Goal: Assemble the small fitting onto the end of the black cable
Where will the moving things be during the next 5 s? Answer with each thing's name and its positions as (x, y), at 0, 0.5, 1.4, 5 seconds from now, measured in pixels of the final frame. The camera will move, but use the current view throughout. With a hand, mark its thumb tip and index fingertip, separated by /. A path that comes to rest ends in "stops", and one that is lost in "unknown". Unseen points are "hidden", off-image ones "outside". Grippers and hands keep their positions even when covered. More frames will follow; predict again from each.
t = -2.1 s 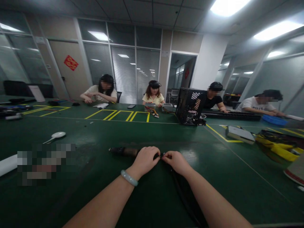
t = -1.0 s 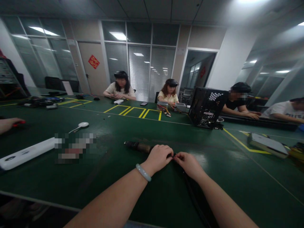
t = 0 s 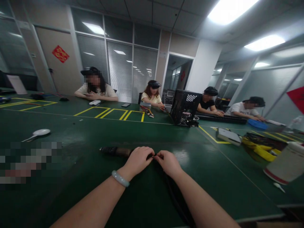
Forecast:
black electric screwdriver: (127, 152) (126, 153) (126, 152) (225, 157)
black cable with metal connector: (172, 191) (171, 192) (174, 194) (270, 199)
right hand: (156, 157)/(157, 159) (156, 158)/(157, 159) (157, 155)/(156, 156) (230, 164)/(235, 171)

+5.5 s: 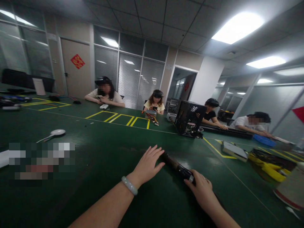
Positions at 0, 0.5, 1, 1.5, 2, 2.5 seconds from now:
black electric screwdriver: (180, 168) (135, 163) (136, 159) stops
black cable with metal connector: (248, 214) (215, 205) (182, 196) (182, 198) (173, 199) (174, 198)
left hand: (164, 164)/(165, 151) (158, 158)/(159, 154) (159, 170)/(162, 157) (161, 166)/(163, 163) stops
right hand: (188, 180)/(188, 173) (152, 167)/(154, 158) (167, 171)/(167, 163) (168, 176)/(167, 177) (165, 166)/(164, 167) (167, 168)/(167, 168)

